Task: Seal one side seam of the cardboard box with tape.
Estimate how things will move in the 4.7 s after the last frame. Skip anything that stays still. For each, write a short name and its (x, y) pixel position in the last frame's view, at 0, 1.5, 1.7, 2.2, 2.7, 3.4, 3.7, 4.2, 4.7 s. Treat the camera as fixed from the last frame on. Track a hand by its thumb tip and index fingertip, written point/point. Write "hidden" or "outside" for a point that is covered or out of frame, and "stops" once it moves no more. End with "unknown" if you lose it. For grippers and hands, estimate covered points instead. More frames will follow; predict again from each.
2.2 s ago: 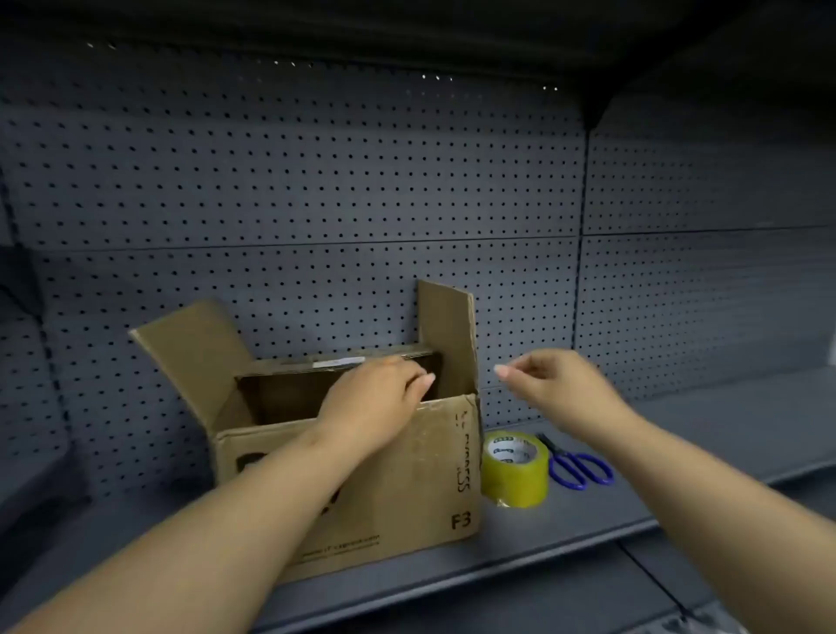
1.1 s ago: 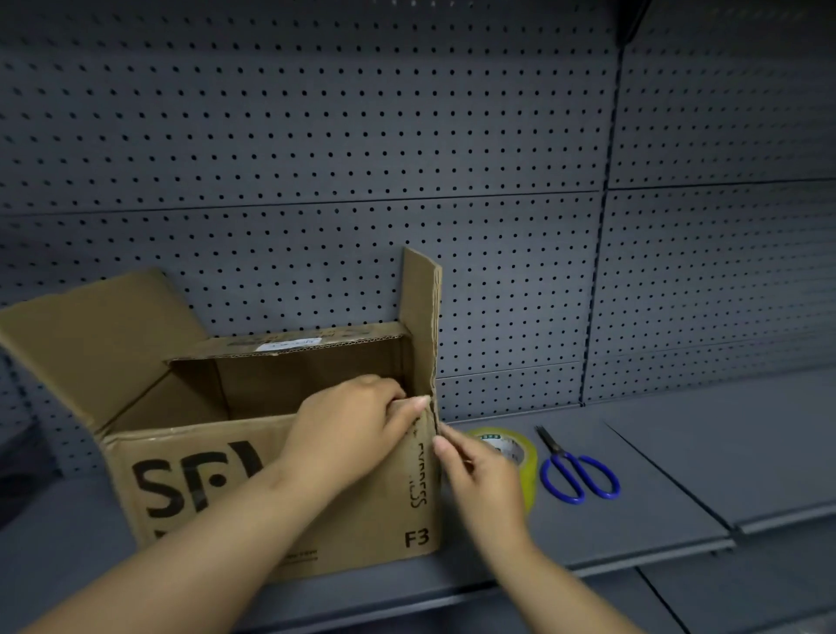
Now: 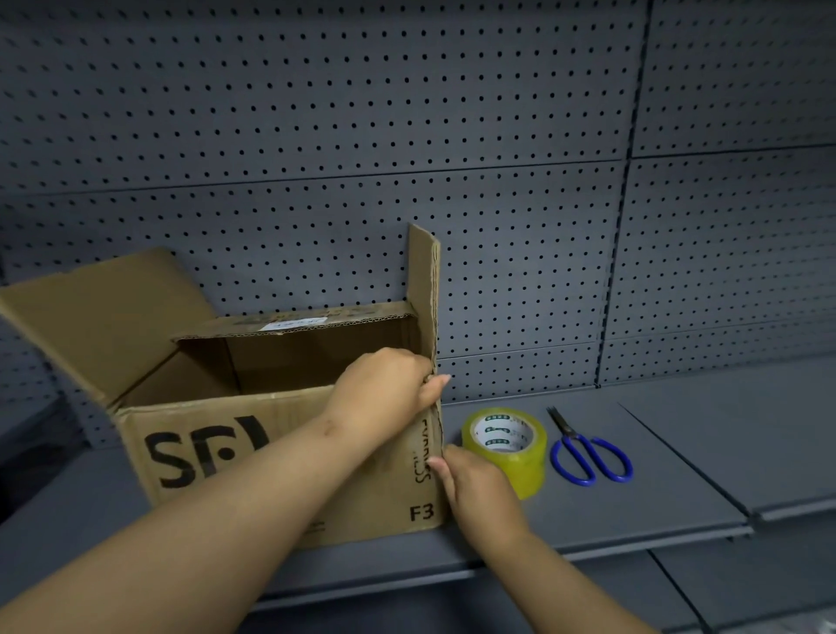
yellow packing tape roll: (504, 451) (503, 372) (488, 376) (444, 418) (467, 418) (482, 458) (474, 499) (458, 505) (450, 496)
left hand: (449, 365)/(417, 385) (487, 352)/(483, 333) (457, 345)/(457, 343) (346, 318)/(353, 343) (355, 325)/(372, 302) (448, 366)/(437, 396) (448, 363)/(440, 391) (453, 365)/(423, 368) (449, 365)/(412, 346)
right hand: (432, 459)/(441, 470) (527, 405)/(527, 386) (498, 425)/(499, 398) (453, 458)/(453, 421) (420, 523)/(483, 422) (485, 628)/(502, 480) (486, 591)/(482, 535) (458, 538)/(455, 513) (444, 516)/(443, 493)

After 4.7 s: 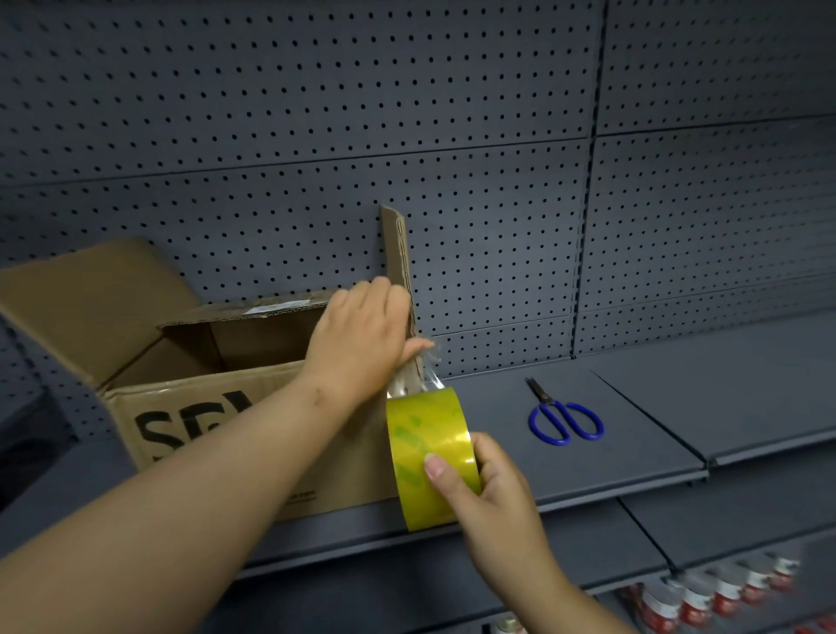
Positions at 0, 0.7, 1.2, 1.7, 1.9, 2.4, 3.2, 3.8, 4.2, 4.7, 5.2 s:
yellow packing tape roll: (432, 457) (436, 458) (433, 498) (445, 497) (445, 499) (447, 493) (445, 493) (444, 496) (440, 499) (444, 505) (440, 507)
blue-handled scissors: (560, 414) (560, 414) (560, 414) (560, 414) (560, 414) (560, 414) (560, 414) (560, 414) (560, 414) (541, 391) (531, 412)
left hand: (426, 335)/(390, 319) (395, 352)/(420, 349) (395, 344)/(408, 351) (407, 352)/(438, 333) (422, 400)/(416, 398) (408, 391)/(403, 402) (392, 417)/(400, 416) (404, 345)/(402, 336) (381, 375)/(371, 339) (424, 453)/(437, 468) (421, 440)/(420, 447)
right hand: (423, 463)/(423, 447) (444, 446)/(431, 456) (435, 446)/(431, 474) (435, 432)/(432, 460) (430, 429)/(440, 455) (464, 453)/(444, 471) (443, 418)/(450, 443) (441, 425)/(447, 449) (436, 434)/(446, 455) (536, 407)/(548, 419) (531, 428)/(555, 424)

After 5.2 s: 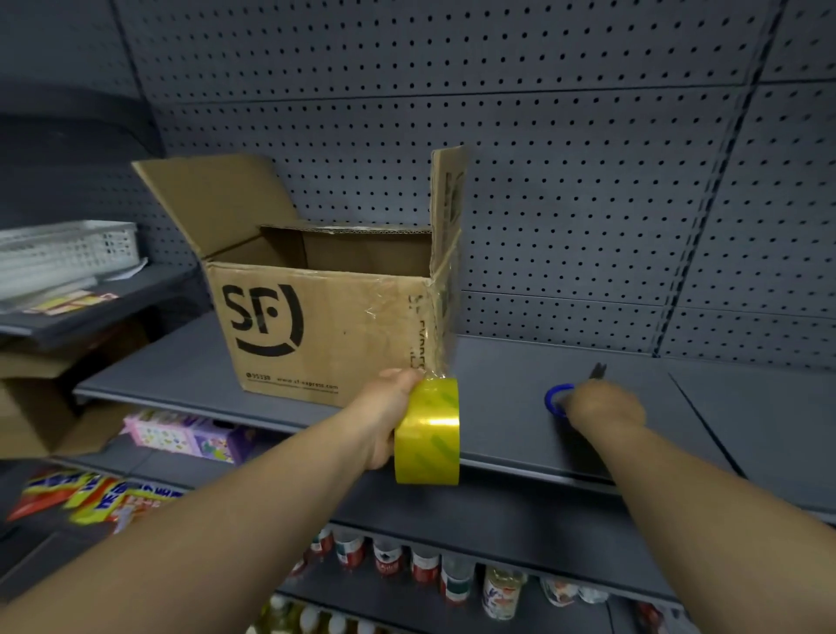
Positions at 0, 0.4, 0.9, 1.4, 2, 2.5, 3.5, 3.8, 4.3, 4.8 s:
yellow packing tape roll: (427, 431) (424, 431) (422, 431) (423, 428) (428, 449) (504, 419) (562, 369) (541, 348) (538, 348) (521, 368)
blue-handled scissors: (572, 392) (525, 376) (520, 379) (494, 371) (488, 371) (585, 398) (591, 387) stops
left hand: (426, 369)/(427, 377) (423, 374)/(425, 378) (422, 376)/(430, 384) (421, 373)/(430, 383) (440, 383)/(444, 394) (522, 374)/(518, 365) (572, 381)/(572, 314) (555, 360)/(540, 291) (556, 356)/(544, 294) (524, 385)/(538, 355)
right hand: (560, 405)/(593, 411) (520, 385)/(536, 393) (492, 385)/(534, 406) (466, 381)/(510, 391) (457, 386)/(501, 395) (601, 408)/(614, 415) (581, 336)/(581, 344) (575, 338)/(577, 347) (553, 360)/(572, 375) (589, 374)/(609, 383)

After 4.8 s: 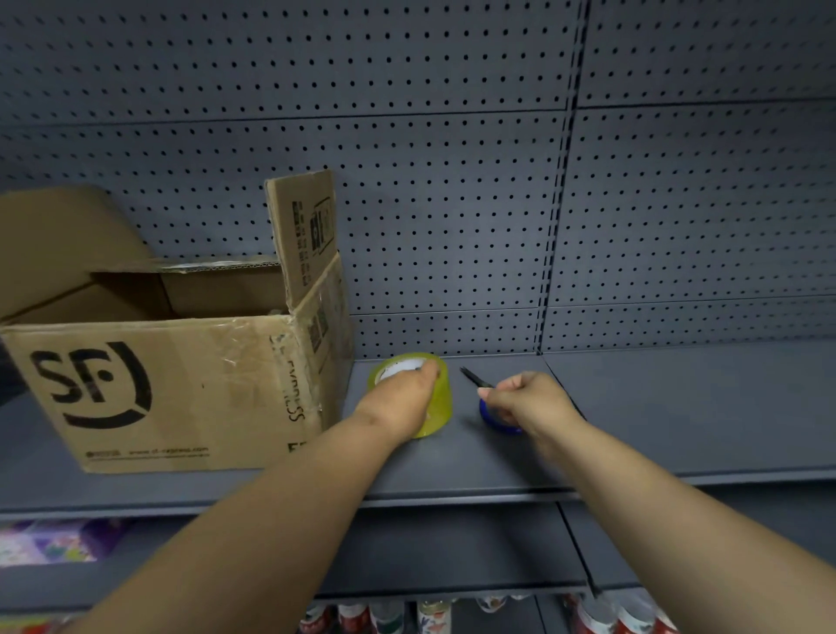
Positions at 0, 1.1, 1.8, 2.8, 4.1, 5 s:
brown SF cardboard box: (187, 366) (150, 368) (153, 365) (147, 370) (166, 363) (157, 372)
left hand: (417, 408)/(428, 375) (286, 310)/(296, 313) (317, 311)/(276, 329) (312, 309)/(294, 320) (309, 331)/(305, 322) (300, 295)/(291, 304)
right hand: (475, 388)/(493, 394) (300, 334)/(315, 318) (313, 366)/(324, 351) (298, 360)/(309, 355) (292, 392)/(313, 388) (348, 371)/(370, 394)

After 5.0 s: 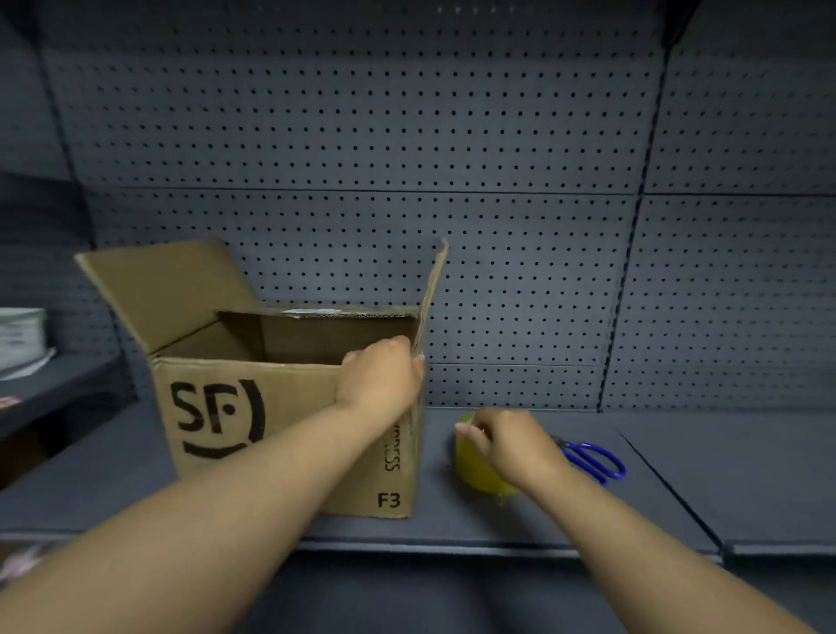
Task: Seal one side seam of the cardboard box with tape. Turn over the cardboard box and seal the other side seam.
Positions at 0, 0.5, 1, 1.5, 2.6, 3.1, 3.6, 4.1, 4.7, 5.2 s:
brown SF cardboard box: (290, 408) (317, 438) (209, 465) (231, 431) (284, 400) (269, 406) (265, 405) (278, 403) (287, 405) (263, 406)
left hand: (424, 345)/(408, 352) (252, 449)/(253, 433) (191, 364)/(48, 358) (96, 355)/(105, 315) (142, 322)/(168, 349) (126, 325)/(153, 345) (172, 428)/(185, 384) (170, 404)/(177, 366) (185, 425)/(186, 381) (159, 394)/(135, 450)
right hand: (455, 417)/(473, 440) (416, 360)/(427, 328) (212, 443)/(224, 446) (242, 398)/(256, 360) (123, 388)/(137, 349) (161, 386)/(175, 364) (101, 378)/(152, 342) (143, 372)/(174, 364) (149, 402)/(181, 354) (154, 353)/(180, 328)

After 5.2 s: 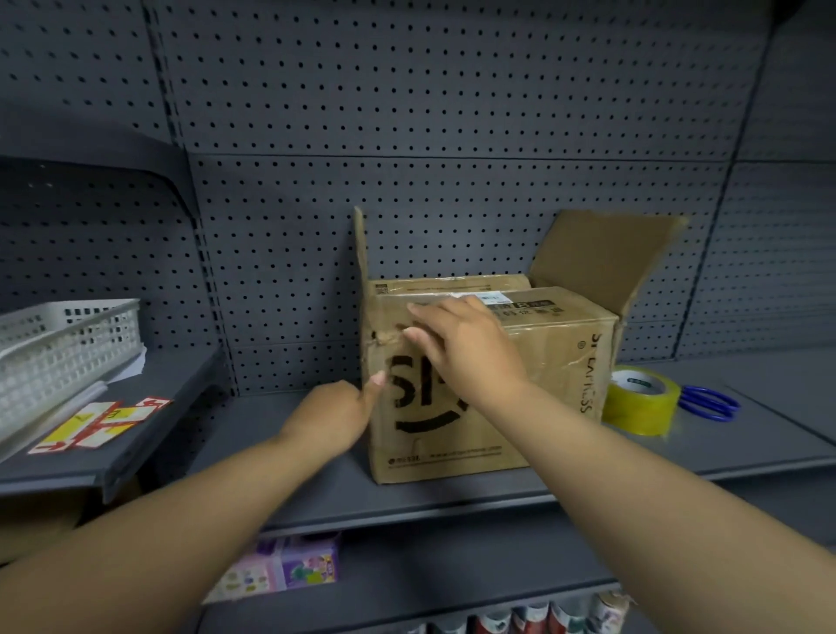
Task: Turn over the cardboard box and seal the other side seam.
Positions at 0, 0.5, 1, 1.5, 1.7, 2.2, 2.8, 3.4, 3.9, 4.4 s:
brown SF cardboard box: (490, 373) (507, 373) stops
yellow packing tape roll: (640, 401) (640, 401) (649, 399) (779, 382) (821, 404) (680, 544) (553, 475) (570, 455) (633, 469) (590, 399)
left hand: (385, 370)/(360, 431) (640, 423)/(593, 448) (680, 411)/(650, 429) (756, 384)/(704, 311) (764, 384)/(734, 341) (593, 396)/(568, 398) (507, 322)/(515, 336) (565, 383)/(604, 305) (646, 379)/(677, 368) (594, 258)/(583, 268)
right hand: (407, 326)/(410, 300) (690, 348)/(669, 336) (677, 395)/(652, 390) (748, 365)/(764, 371) (787, 374)/(809, 386) (647, 491)/(652, 499) (540, 412)/(526, 417) (535, 365)/(512, 367) (618, 374)/(564, 374) (651, 320)/(506, 295)

